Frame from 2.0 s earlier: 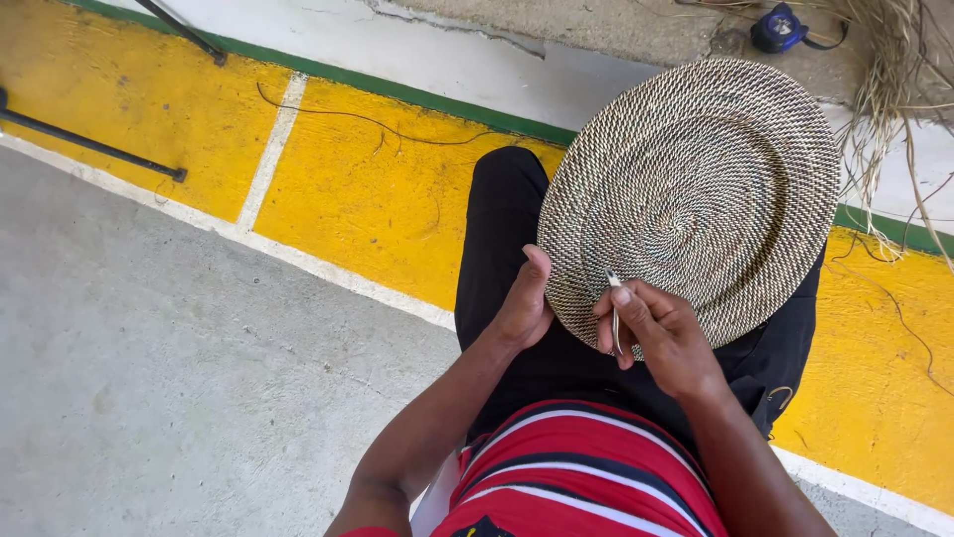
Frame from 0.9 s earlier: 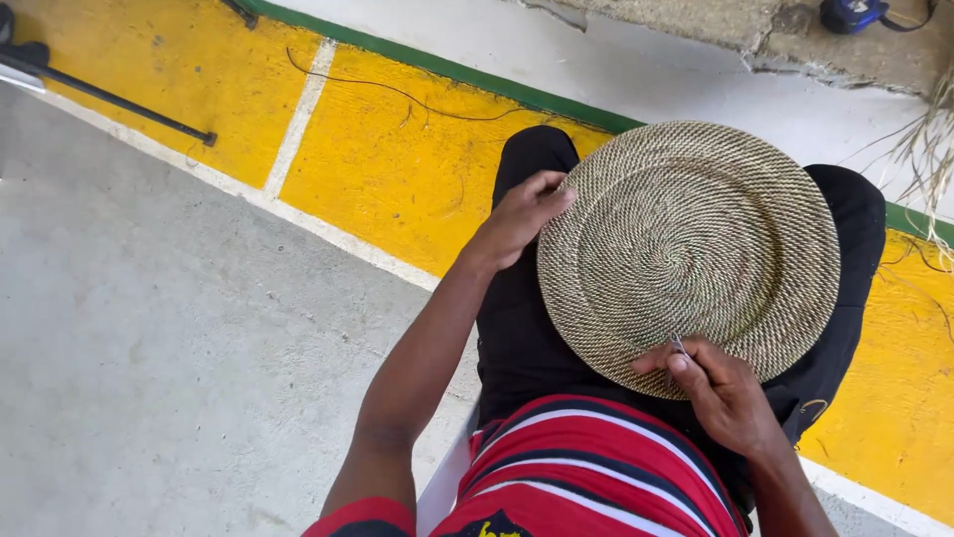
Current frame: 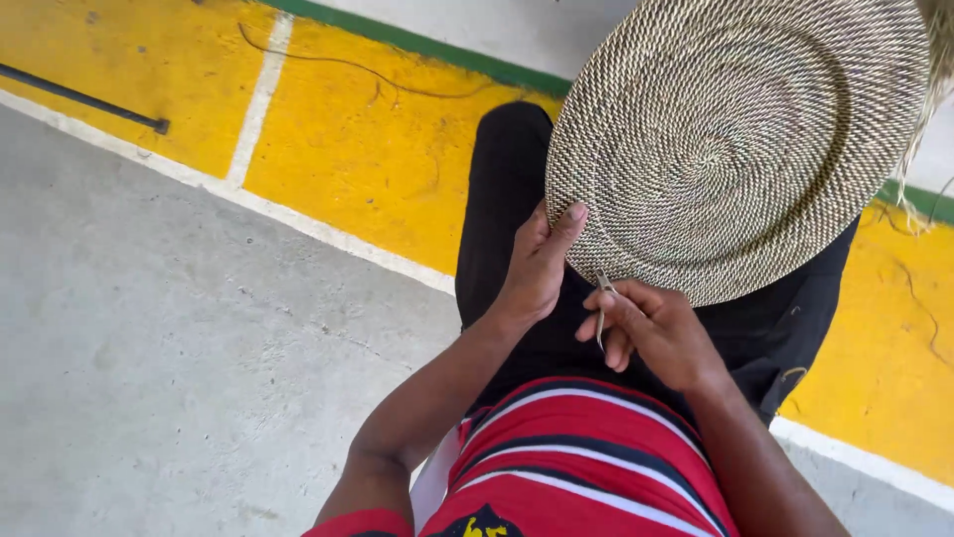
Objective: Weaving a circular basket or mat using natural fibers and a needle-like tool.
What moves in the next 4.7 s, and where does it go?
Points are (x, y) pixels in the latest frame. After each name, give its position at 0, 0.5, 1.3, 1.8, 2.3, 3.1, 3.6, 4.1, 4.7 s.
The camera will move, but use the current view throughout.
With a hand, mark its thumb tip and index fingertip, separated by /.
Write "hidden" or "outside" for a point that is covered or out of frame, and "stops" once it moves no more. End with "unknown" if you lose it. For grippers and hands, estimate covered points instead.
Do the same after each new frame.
round woven fiber plate: (733, 142) (736, 151) (743, 156) (742, 161) (740, 165) (693, 133) (695, 144) (707, 186) (741, 235)
small metal nippers: (602, 304) (602, 315) (600, 317) (602, 322) (753, 292) (705, 297) (864, 251) (922, 230) (821, 185)
left hand: (575, 209)/(593, 194) (575, 221)/(594, 217) (583, 230)/(600, 232) (583, 234)/(606, 228) (579, 229)/(598, 228) (556, 212)/(567, 187) (550, 214)/(565, 190) (547, 226)/(566, 214) (580, 251)/(602, 229)
right hand: (609, 297)/(589, 308) (611, 301)/(590, 319) (610, 301)/(586, 324) (609, 301)/(587, 331) (770, 282)/(738, 287) (719, 284)/(686, 287) (891, 245)/(852, 244) (940, 226)/(900, 226) (842, 176)/(810, 183)

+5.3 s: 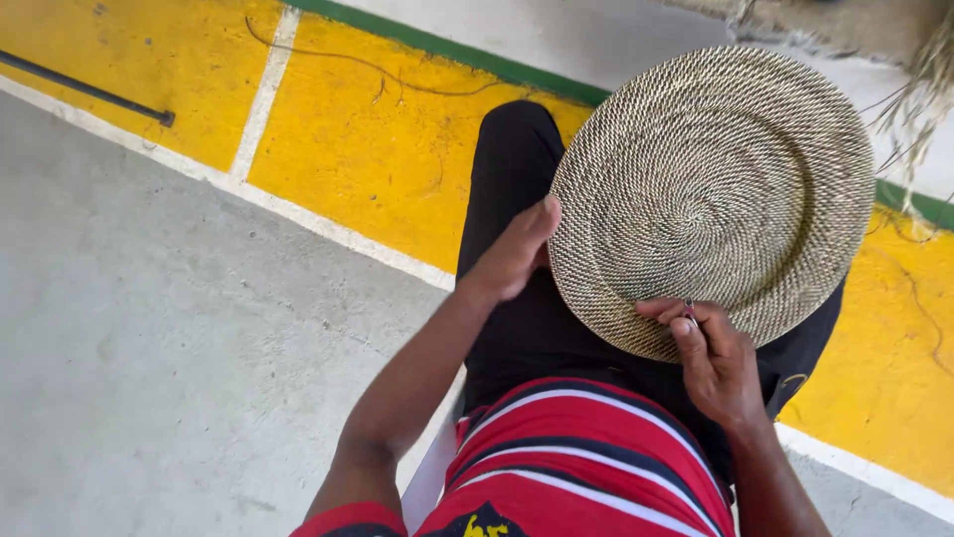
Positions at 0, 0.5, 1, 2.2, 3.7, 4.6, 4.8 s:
round woven fiber plate: (708, 203) (705, 194) (679, 133) (690, 155) (676, 134) (755, 188) (620, 208)
small metal nippers: (690, 316) (635, 319) (616, 338) (582, 318) (844, 270) (812, 288) (638, 313)
left hand: (552, 203)/(588, 198) (564, 198)/(582, 204) (539, 185)/(572, 172) (539, 218)/(586, 202) (504, 192)/(550, 167) (634, 240)/(628, 210) (601, 221)/(615, 206)
right hand: (680, 319)/(672, 319) (636, 329)/(628, 306) (624, 352)/(626, 338) (580, 328)/(583, 315) (818, 268)/(811, 257) (781, 283)/(820, 280) (631, 309)/(651, 296)

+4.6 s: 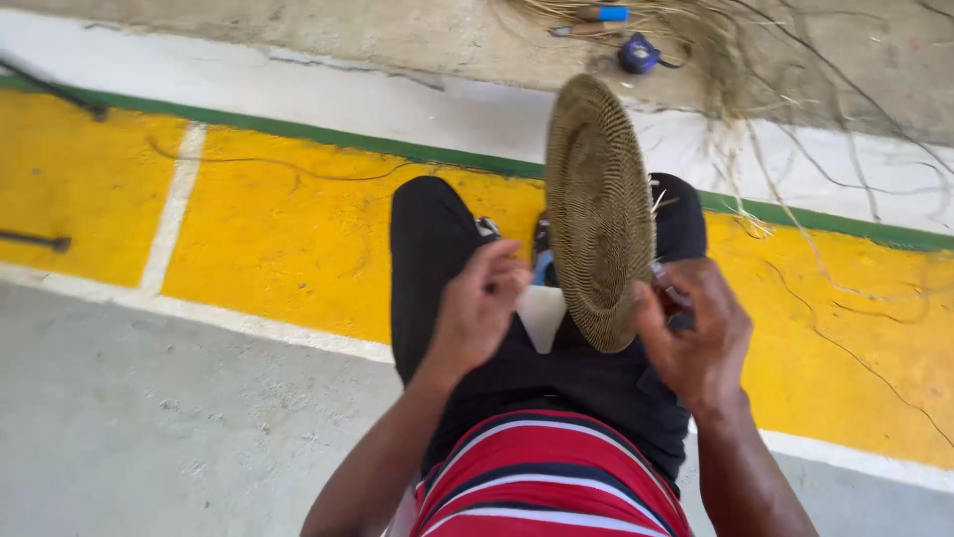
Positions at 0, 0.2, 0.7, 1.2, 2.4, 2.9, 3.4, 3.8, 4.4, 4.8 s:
round woven fiber plate: (599, 212) (500, 247) (480, 222) (535, 209) (535, 203) (567, 200) (527, 190) (498, 207) (476, 228) (543, 190)
small metal nippers: (662, 282) (535, 334) (569, 328) (521, 366) (521, 356) (535, 356) (501, 334) (485, 341) (491, 339) (549, 345)
left hand: (521, 272)/(516, 247) (485, 262)/(502, 246) (411, 260)/(438, 239) (401, 233)/(456, 209) (479, 297)/(502, 289) (508, 292)/(529, 273) (463, 278)/(485, 273) (439, 292)/(459, 277) (450, 300)/(462, 284) (485, 296)/(501, 275)
right hand: (640, 284)/(665, 274) (530, 332)/(541, 317) (569, 328)/(552, 331) (515, 361)/(506, 371) (517, 342)/(508, 366) (532, 343)/(521, 362) (498, 316)/(493, 345) (477, 319)/(481, 348) (480, 316)/(484, 346) (545, 338)/(536, 357)

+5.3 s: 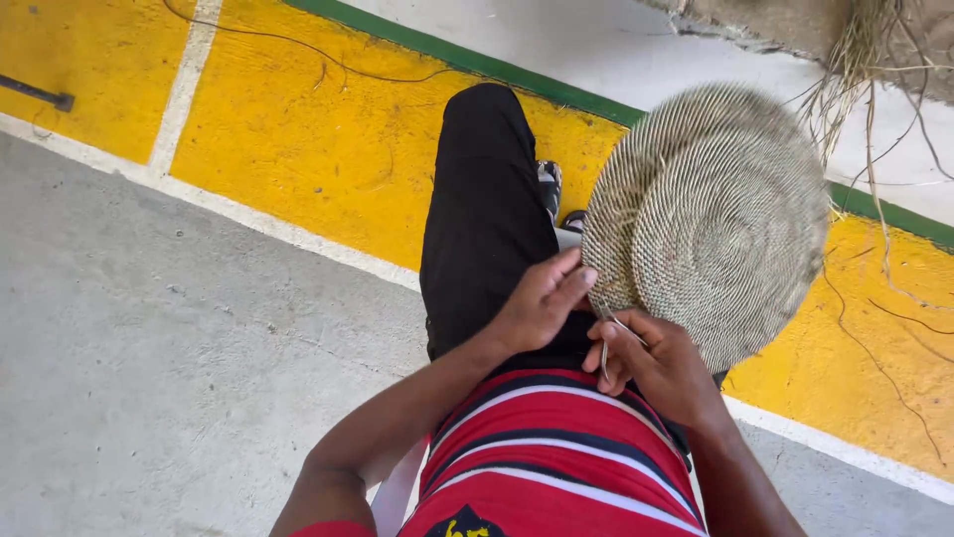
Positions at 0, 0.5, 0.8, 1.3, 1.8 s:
round woven fiber plate: (705, 224) (710, 227) (695, 156) (645, 136) (638, 143)
small metal nippers: (611, 334) (626, 332) (638, 318) (563, 298) (572, 303)
left hand: (593, 272)/(610, 268) (617, 263)/(621, 271) (598, 229)/(608, 235) (545, 229)/(559, 233) (550, 234)/(563, 234)
right hand: (613, 324)/(596, 337) (622, 327)/(610, 343) (634, 318)/(616, 327) (566, 295)/(549, 313) (572, 294)/(555, 312)

